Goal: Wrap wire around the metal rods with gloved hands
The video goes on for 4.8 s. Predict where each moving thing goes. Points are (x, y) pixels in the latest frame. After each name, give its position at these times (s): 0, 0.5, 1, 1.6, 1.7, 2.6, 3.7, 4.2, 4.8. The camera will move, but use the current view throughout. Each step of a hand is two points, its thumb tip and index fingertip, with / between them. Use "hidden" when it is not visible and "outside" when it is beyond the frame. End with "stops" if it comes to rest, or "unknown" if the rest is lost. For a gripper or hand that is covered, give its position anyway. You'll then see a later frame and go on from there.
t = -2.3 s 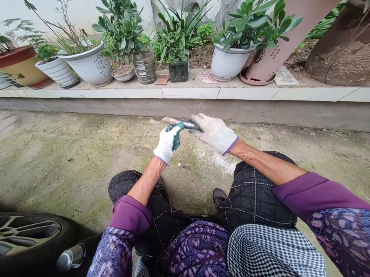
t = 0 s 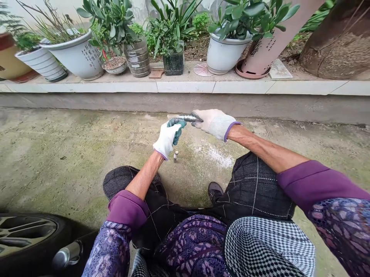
long rod wrapped with silver wire: (192, 119) (191, 126) (191, 121) (193, 125) (193, 125) (192, 123) (192, 126) (195, 126) (201, 146)
short thick rod wrapped with silver wire: (176, 156) (172, 162) (177, 161) (178, 162) (176, 160) (178, 162) (182, 167) (180, 159) (174, 166)
left hand: (185, 124)/(184, 125) (186, 131)/(179, 134) (190, 124)/(183, 129) (189, 129)/(182, 134) (189, 129)/(181, 134) (187, 124)/(181, 129) (186, 130)/(179, 132) (185, 129)/(178, 130) (187, 149)/(191, 147)
right hand: (195, 125)/(195, 120) (189, 133)/(189, 133) (193, 127)/(191, 123) (193, 131)/(192, 127) (192, 131)/(192, 127) (190, 128)/(192, 125) (187, 129)/(188, 126) (188, 128)/(191, 130) (200, 151)/(200, 155)

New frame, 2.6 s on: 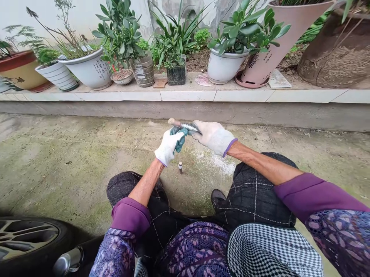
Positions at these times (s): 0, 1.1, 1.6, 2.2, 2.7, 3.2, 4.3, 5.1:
long rod wrapped with silver wire: (194, 129) (193, 133) (196, 133) (203, 151) (200, 141) (195, 127) (198, 141) (193, 132)
short thick rod wrapped with silver wire: (180, 167) (185, 172) (182, 164) (176, 171) (179, 172) (187, 162) (188, 165) (180, 170)
left hand: (189, 131)/(183, 135) (188, 137)/(181, 138) (187, 135)/(181, 136) (189, 154)/(193, 152) (190, 146)/(190, 146) (188, 139)/(188, 138) (194, 142)/(195, 137) (189, 137)/(182, 142)
right hand: (192, 134)/(194, 132) (189, 136)/(190, 132) (190, 134)/(193, 137) (202, 156)/(202, 161) (198, 147)/(201, 145) (193, 132)/(196, 132) (193, 145)/(198, 147) (191, 138)/(194, 138)

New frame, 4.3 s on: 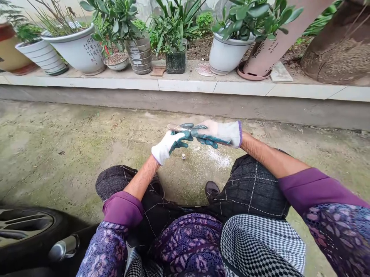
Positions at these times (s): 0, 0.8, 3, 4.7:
long rod wrapped with silver wire: (195, 133) (191, 124) (198, 140) hidden
short thick rod wrapped with silver wire: (184, 158) (176, 162) hidden (174, 158)
left hand: (191, 134)/(192, 129) (186, 129)/(179, 134) (190, 134)/(189, 135) (187, 143)/(189, 141)
right hand: (190, 137)/(195, 139) (189, 130)/(191, 130) (193, 142)/(194, 142) unknown

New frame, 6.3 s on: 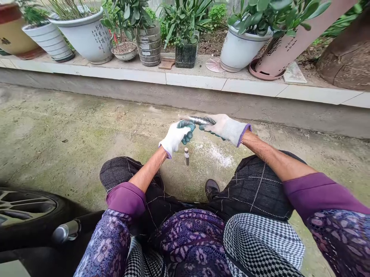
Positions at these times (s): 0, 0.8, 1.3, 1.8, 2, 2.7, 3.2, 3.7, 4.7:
long rod wrapped with silver wire: (202, 122) (206, 142) (205, 128) (207, 130) (208, 129) (184, 127) (161, 117) (166, 112) (156, 125)
short thick rod wrapped with silver wire: (187, 156) (182, 153) (179, 155) (183, 149) (181, 147) (173, 139) (168, 133) (181, 132) (183, 144)
left hand: (194, 128)/(193, 129) (191, 138)/(193, 137) (197, 135)/(195, 135) (196, 131)/(194, 134) (194, 131)/(194, 130) (188, 127)/(184, 128) (171, 112)/(169, 114) (178, 118)/(174, 115) (162, 126)/(160, 125)
right hand: (202, 129)/(203, 129) (208, 150)/(211, 149) (206, 136)/(209, 134) (202, 131)/(199, 130) (203, 134)/(200, 136) (177, 132)/(182, 134) (171, 138)/(171, 125) (173, 128)/(176, 130) (179, 147)/(181, 147)

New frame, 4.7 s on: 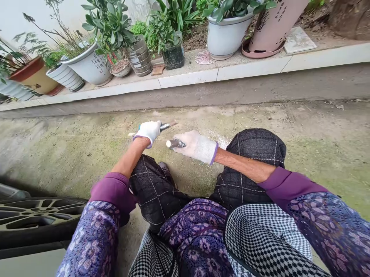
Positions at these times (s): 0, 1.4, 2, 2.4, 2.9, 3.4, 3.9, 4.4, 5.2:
long rod wrapped with silver wire: (154, 129) (157, 124) (180, 144) (179, 133) (176, 128) (178, 128) (173, 124) (182, 129) (171, 122)
short thick rod wrapped with silver wire: (176, 144) (171, 137) (199, 133) (200, 134) (203, 136) (205, 138) (197, 132) (194, 128) (194, 122)
left hand: (159, 130)/(158, 129) (162, 126)/(161, 124) (180, 147)/(183, 147) (189, 141)/(188, 140) (185, 134)/(187, 127) (185, 131)/(191, 124) (182, 128)/(184, 124) (184, 131)/(184, 130) (180, 126)/(181, 122)
right hand: (172, 147)/(175, 147) (168, 141)/(170, 139) (181, 124)/(192, 127) unknown

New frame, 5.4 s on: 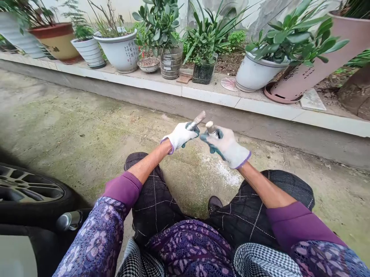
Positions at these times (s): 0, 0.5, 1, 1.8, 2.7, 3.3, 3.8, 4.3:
long rod wrapped with silver wire: (188, 129) (186, 139) (198, 160) (192, 137) (187, 150) (194, 143) (187, 139) hidden
short thick rod wrapped with silver wire: (214, 137) (195, 153) (219, 151) (212, 149) (205, 149) (214, 143) (211, 147) (203, 150)
left hand: (199, 136)/(199, 133) (190, 143)/(191, 142) (200, 163)/(200, 162) (204, 143)/(198, 142) (194, 156)/(193, 156) (206, 152)/(199, 151) (200, 136)/(200, 132) unknown
right hand: (200, 136)/(206, 135) (194, 157)/(196, 158) (201, 142)/(211, 145) (200, 137)/(208, 141) (195, 154)/(199, 155) (204, 134)/(211, 135) (195, 145)/(204, 145) (196, 154)/(204, 157)

